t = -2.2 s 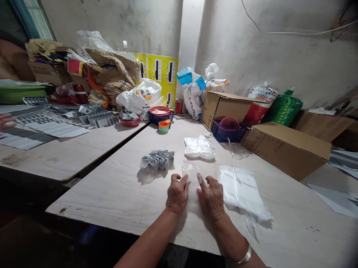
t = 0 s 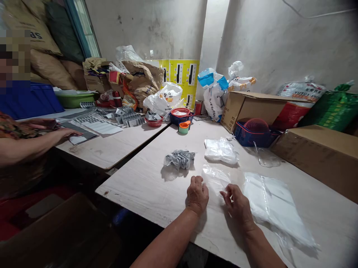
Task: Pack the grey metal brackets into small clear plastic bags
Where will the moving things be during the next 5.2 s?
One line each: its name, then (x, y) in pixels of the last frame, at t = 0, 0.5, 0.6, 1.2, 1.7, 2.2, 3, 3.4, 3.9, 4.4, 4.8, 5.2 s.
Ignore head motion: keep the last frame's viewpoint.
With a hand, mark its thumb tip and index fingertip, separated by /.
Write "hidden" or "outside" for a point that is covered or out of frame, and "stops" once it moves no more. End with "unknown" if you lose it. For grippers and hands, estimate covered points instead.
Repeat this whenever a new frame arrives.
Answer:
left hand: (201, 185)/(204, 183) (204, 186)/(207, 186) (204, 185)/(206, 186) (202, 183)/(204, 181) (202, 183)/(203, 179) (203, 182)/(205, 184) (204, 178)/(204, 182) (202, 178)/(203, 182) (202, 179)/(204, 182) (200, 180)/(203, 181) stops
right hand: (225, 192)/(227, 191) (227, 191)/(226, 188) (226, 191)/(227, 187) (228, 188)/(226, 188) (227, 189)/(225, 187) (231, 187)/(226, 184) (230, 188)/(227, 182) (229, 195)/(220, 189) (225, 190)/(221, 187) stops

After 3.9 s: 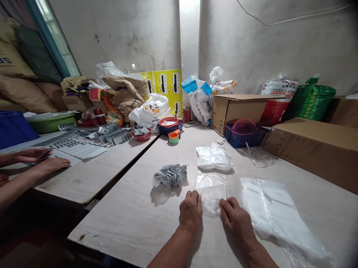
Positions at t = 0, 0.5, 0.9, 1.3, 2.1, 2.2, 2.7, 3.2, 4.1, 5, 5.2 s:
left hand: (197, 196)/(200, 200) (195, 199)/(199, 199) (194, 201)/(199, 201) (194, 200)/(199, 200) (195, 202)/(199, 203) (196, 203)/(199, 203) (199, 203)/(201, 203) (198, 207)/(201, 206) (198, 198)/(200, 199) stops
right hand: (223, 207)/(219, 203) (223, 209)/(218, 203) (222, 209)/(218, 204) (222, 209)/(218, 204) (223, 210)/(220, 205) (223, 211)/(221, 205) (224, 213)/(223, 206) (228, 209)/(229, 204) (227, 204)/(225, 199) (227, 207)/(219, 200) (225, 205)/(220, 197)

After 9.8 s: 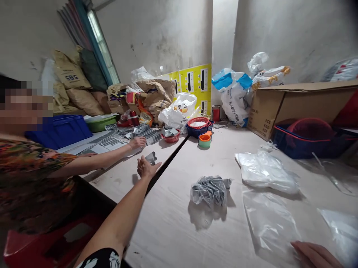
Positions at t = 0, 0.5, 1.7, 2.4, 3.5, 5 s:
small clear plastic bag: (273, 228) (272, 226) (288, 227) (324, 251) (281, 257) (288, 263)
grey metal bracket: (150, 159) hidden (282, 258) (293, 260) outside outside

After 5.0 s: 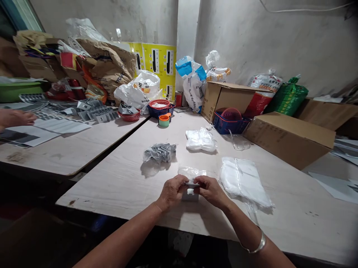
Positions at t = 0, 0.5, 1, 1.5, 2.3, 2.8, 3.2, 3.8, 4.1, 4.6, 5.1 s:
small clear plastic bag: (192, 179) (192, 183) (192, 183) (192, 183) (190, 178) (186, 182) (185, 179) (187, 180) (183, 181) (182, 166) (174, 150)
grey metal bracket: (191, 189) (191, 186) (191, 190) (192, 189) (190, 180) (189, 183) (187, 182) (187, 180) (183, 182) (183, 166) (174, 151)
left hand: (185, 187)/(189, 184) (185, 188)/(192, 187) (185, 182)/(187, 183) (186, 179)/(188, 179) (188, 165)/(184, 167) (185, 192)/(188, 193) (182, 192)/(184, 192) (182, 185)/(187, 180) (182, 183)/(184, 177) (169, 164)/(168, 156) (163, 143)/(163, 146)
right hand: (197, 190)/(194, 186) (203, 182)/(204, 184) (203, 187)/(202, 187) (202, 188)/(200, 185) (206, 177)/(201, 173) (197, 199)/(189, 186) (188, 190)/(188, 192) (193, 184)/(190, 180) (189, 178)/(186, 177) (188, 168)/(187, 170) (175, 154)/(174, 154)

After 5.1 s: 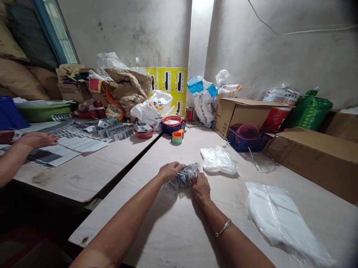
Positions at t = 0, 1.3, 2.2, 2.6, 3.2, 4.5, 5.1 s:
small clear plastic bag: hidden hidden (280, 209) (274, 213) (268, 211) (233, 218) (238, 230)
left hand: (182, 165)/(181, 168) (195, 175)/(191, 165) (239, 232)/(237, 221) (242, 206)/(243, 221) (250, 216)/(241, 218) (216, 192)/(215, 196) (218, 199)/(213, 192)
right hand: (195, 177)/(193, 176) (216, 207)/(213, 198) (260, 216)/(253, 215) (243, 217)/(235, 216) (267, 248)/(268, 224) (242, 205)/(235, 193) (245, 216)/(234, 203)

